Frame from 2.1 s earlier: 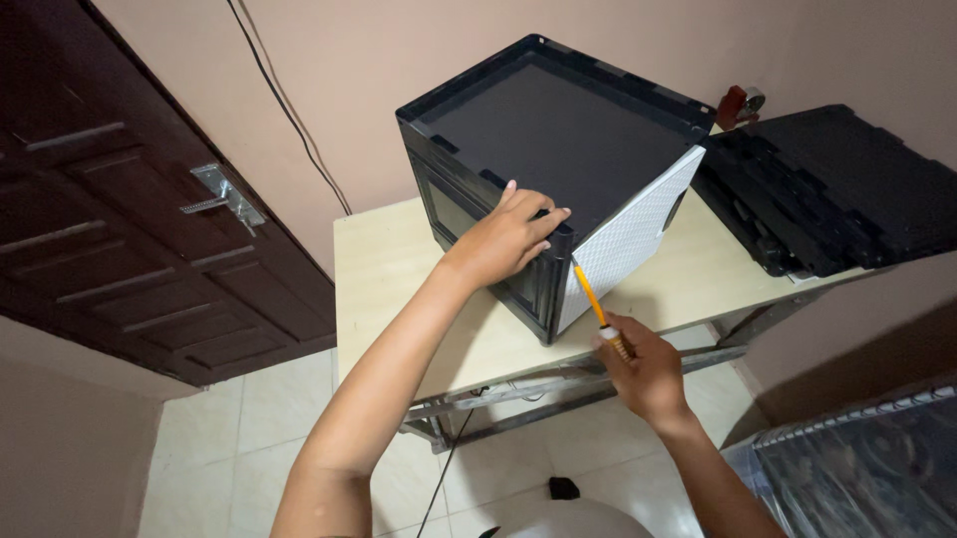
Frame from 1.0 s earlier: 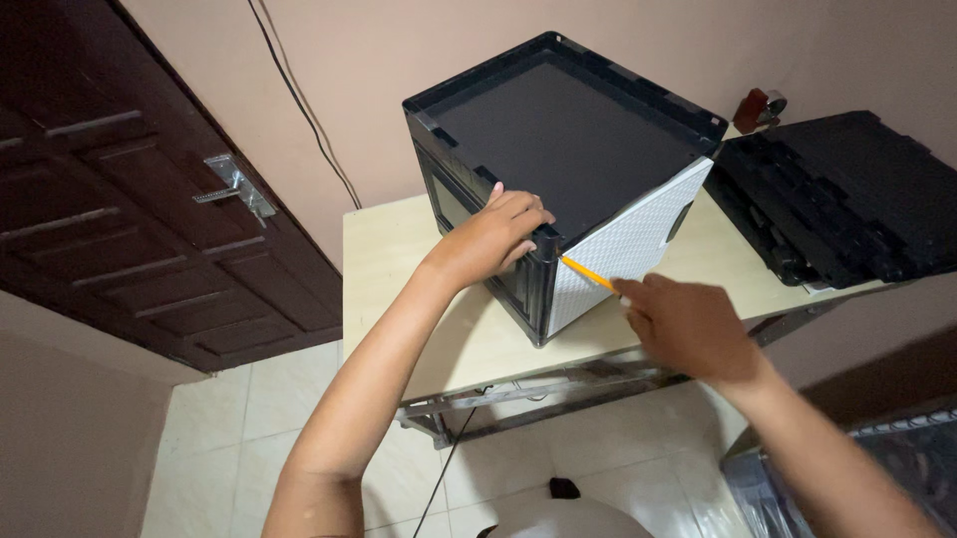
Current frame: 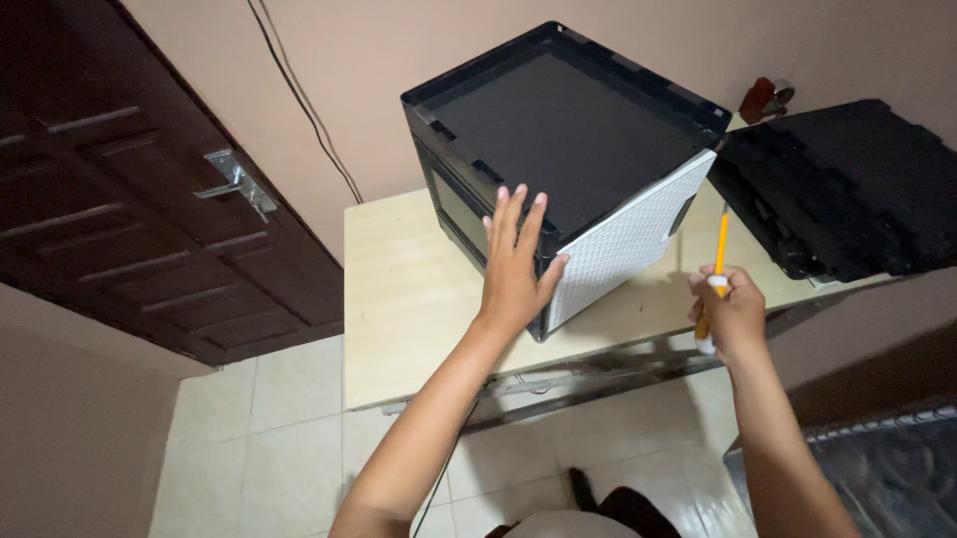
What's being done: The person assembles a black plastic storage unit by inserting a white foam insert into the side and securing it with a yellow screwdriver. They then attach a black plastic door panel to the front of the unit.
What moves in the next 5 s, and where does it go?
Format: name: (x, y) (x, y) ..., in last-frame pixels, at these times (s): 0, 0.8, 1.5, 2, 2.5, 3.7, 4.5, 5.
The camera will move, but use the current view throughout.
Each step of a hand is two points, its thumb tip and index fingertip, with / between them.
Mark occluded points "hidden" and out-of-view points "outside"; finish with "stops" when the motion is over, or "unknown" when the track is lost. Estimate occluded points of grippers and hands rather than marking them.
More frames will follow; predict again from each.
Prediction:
white textured door panel: (624, 242) (644, 240) (643, 288) (650, 295) (656, 314) (664, 308) (655, 307) (654, 309)
yellow screwdriver: (718, 276) (733, 204) (771, 284) (784, 305) (798, 344) (812, 328) (792, 334) (787, 332)
left hand: (566, 256)/(542, 193) (572, 278)/(517, 255) (536, 335)/(539, 328) (541, 328)/(548, 317) (554, 328)/(552, 320) (537, 331)/(545, 322) stops
right hand: (693, 282)/(702, 274) (704, 223)/(712, 205) (731, 303)/(732, 286) (741, 322)/(745, 302) (745, 360)/(742, 335) (760, 345)/(757, 322) (746, 347)/(752, 318) (743, 344)/(748, 317)

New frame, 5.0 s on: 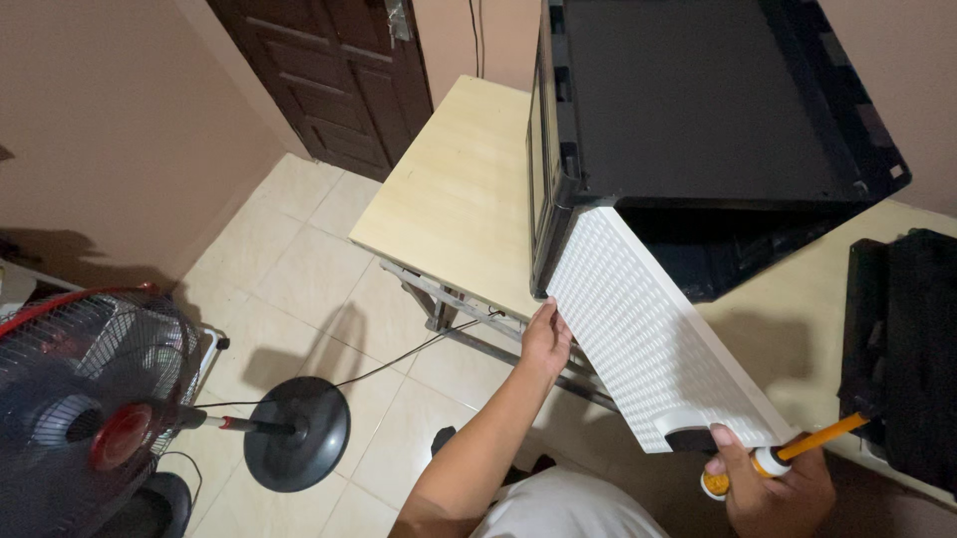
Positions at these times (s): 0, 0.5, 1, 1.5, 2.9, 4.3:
white textured door panel: (658, 339) (651, 338) (651, 342) (653, 349) (654, 353) (637, 348)
yellow screwdriver: (781, 454) (774, 441) (770, 458) (753, 461) (761, 474) (762, 477)
left hand: (551, 301)/(558, 298) (549, 304)/(554, 295) (551, 300)/(530, 297) (620, 227)/(534, 184) (617, 232)/(537, 185) (566, 212)/(568, 171)
right hand: (723, 433)/(751, 413) (714, 426)/(741, 405) (714, 439)/(736, 429) (699, 440)/(716, 434) (702, 445)/(722, 452) (702, 446)/(715, 448)

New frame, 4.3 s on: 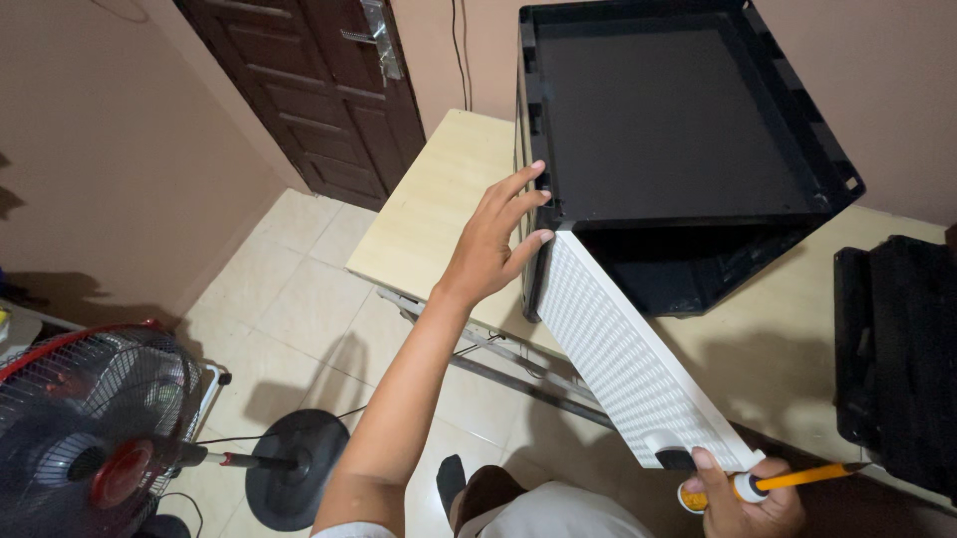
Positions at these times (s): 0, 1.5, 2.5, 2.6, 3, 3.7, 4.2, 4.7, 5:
black plastic storage unit: (670, 149) (670, 149) (640, 164) (641, 163) (651, 150) (631, 141) (623, 149) (644, 154) (657, 151)
white textured door panel: (631, 362) (669, 322) (648, 337) (638, 322) (625, 304) (604, 299) (604, 299) (619, 282) (623, 273)
yellow screwdriver: (763, 484) (823, 410) (790, 415) (775, 388) (800, 418) (518, 198) (762, 438) (794, 325) (794, 290)
left hand: (549, 235)/(548, 198) (544, 239)/(550, 195) (548, 250)/(521, 167) (534, 239)/(508, 160) (510, 214)/(503, 157) (504, 213)/(502, 175) (510, 218)/(502, 175) (523, 213)/(504, 174) (519, 213)/(502, 174)
right hand: (702, 456)/(715, 457) (788, 393)/(811, 385) (741, 386)/(769, 392) (728, 361)/(758, 361) (749, 365)/(795, 374) (502, 188)/(505, 171) (718, 378)/(780, 389) (747, 295)/(774, 290) (748, 267)/(783, 252)

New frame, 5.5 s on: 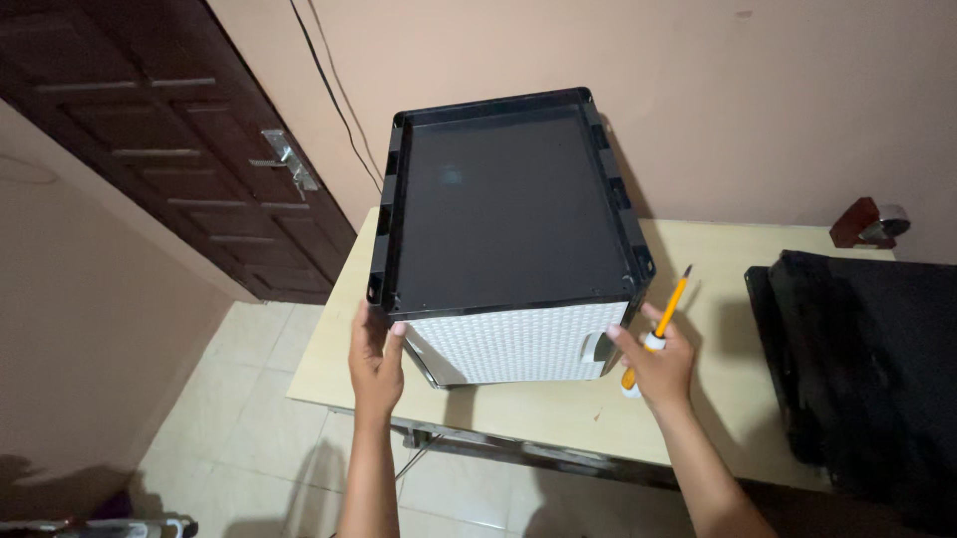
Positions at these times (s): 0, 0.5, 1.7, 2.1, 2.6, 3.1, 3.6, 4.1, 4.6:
black plastic storage unit: (505, 236) (522, 232) (512, 240) (512, 240) (504, 250) (504, 250) (504, 250) (503, 254) (508, 263)
white textured door panel: (511, 344) (521, 342) (510, 344) (507, 346) (487, 375) (487, 375) (487, 375) (491, 366) (482, 382)
yellow screwdriver: (658, 332) (631, 375) (625, 371) (626, 372) (660, 386) (684, 391) (704, 340) stops
left hand: (401, 327)/(374, 294) (452, 382)/(438, 357) (442, 380)/(434, 363) (440, 379)/(432, 358) (466, 386)/(410, 355) (610, 355)/(601, 296) (596, 341)/(570, 291) (400, 271)/(390, 247) (400, 275)/(395, 250)
right hand: (613, 333)/(638, 309) (597, 379)/(613, 355) (595, 380)/(611, 357) (602, 378)/(615, 356) (650, 388)/(661, 372) (681, 390)/(678, 367) (696, 308)/(704, 292) (619, 266)/(616, 221) (636, 303)/(648, 251)

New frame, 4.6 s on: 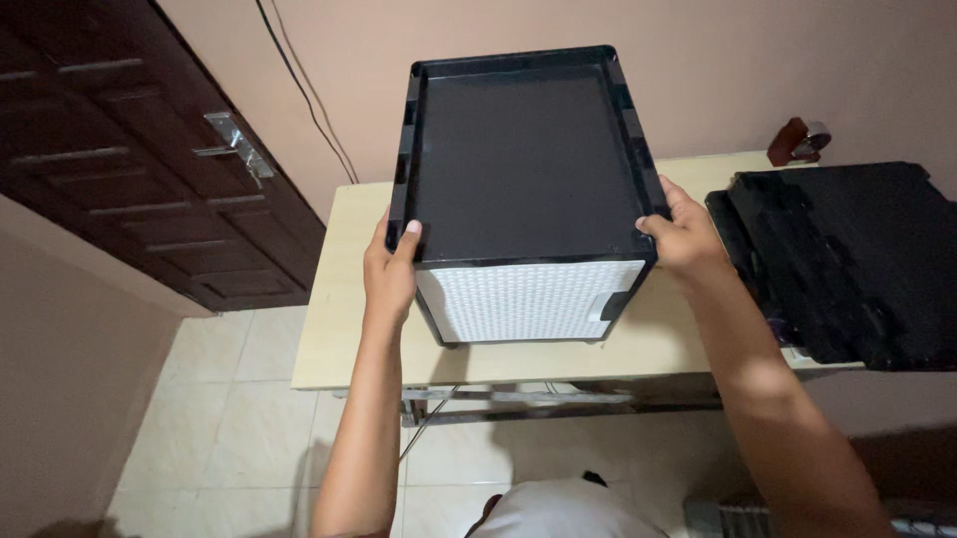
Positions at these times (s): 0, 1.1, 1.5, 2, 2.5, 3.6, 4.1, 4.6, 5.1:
black plastic storage unit: (526, 194) (520, 183) (523, 190) (530, 193) (513, 210) (516, 190) stops
white textured door panel: (526, 300) (535, 291) (523, 297) (476, 299) hidden hidden hidden hidden hidden
black tabbed plastic panel: (860, 262) (860, 262) (860, 262) (860, 262) (860, 262) (934, 266) outside outside (717, 339)
left hand: (415, 224)/(401, 202) (509, 284)/(401, 273) (582, 250)/(474, 269) (471, 230)/(391, 223) (411, 199)/(391, 153) (462, 291)/(432, 240) (697, 351)/(708, 290) (692, 353)/(676, 281) (520, 387)/(521, 339)
right hand: (640, 222)/(643, 175) (695, 205)/(674, 199) (604, 141)/(597, 129) (590, 198)/(621, 179) (508, 242)/(597, 251) (947, 348)/outside outside outside (855, 435)/(839, 400)

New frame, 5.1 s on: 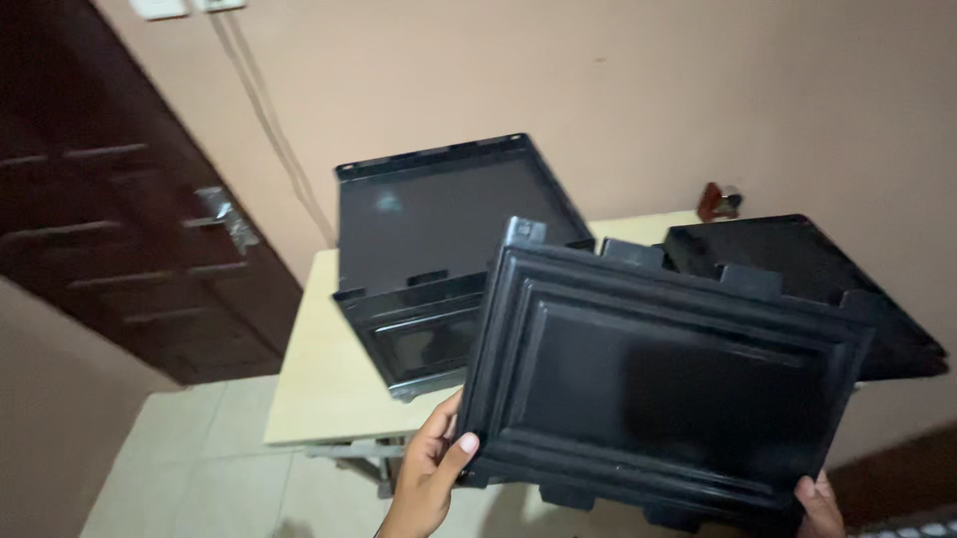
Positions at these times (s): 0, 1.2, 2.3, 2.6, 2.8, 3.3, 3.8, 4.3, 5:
black tabbed plastic panel: (658, 381) (466, 420) (441, 176) (441, 170) (445, 177) (448, 181) (446, 177) (455, 174) (455, 176)
left hand: (472, 435)/(474, 389) (322, 484)/(338, 460) (275, 281)/(289, 242) (282, 278)/(295, 247) (288, 280)/(291, 242) (293, 289)/(301, 253) (299, 299)/(315, 281) (306, 299)/(318, 277) (308, 301)/(320, 279)
right hand: (804, 472)/(791, 440) (662, 432)/(639, 396) (594, 207)/(598, 173) (590, 201)/(592, 169) (590, 203)/(591, 171) (597, 206)/(598, 176) (604, 203)/(586, 209) (598, 207)/(595, 225) (598, 211)/(598, 225)

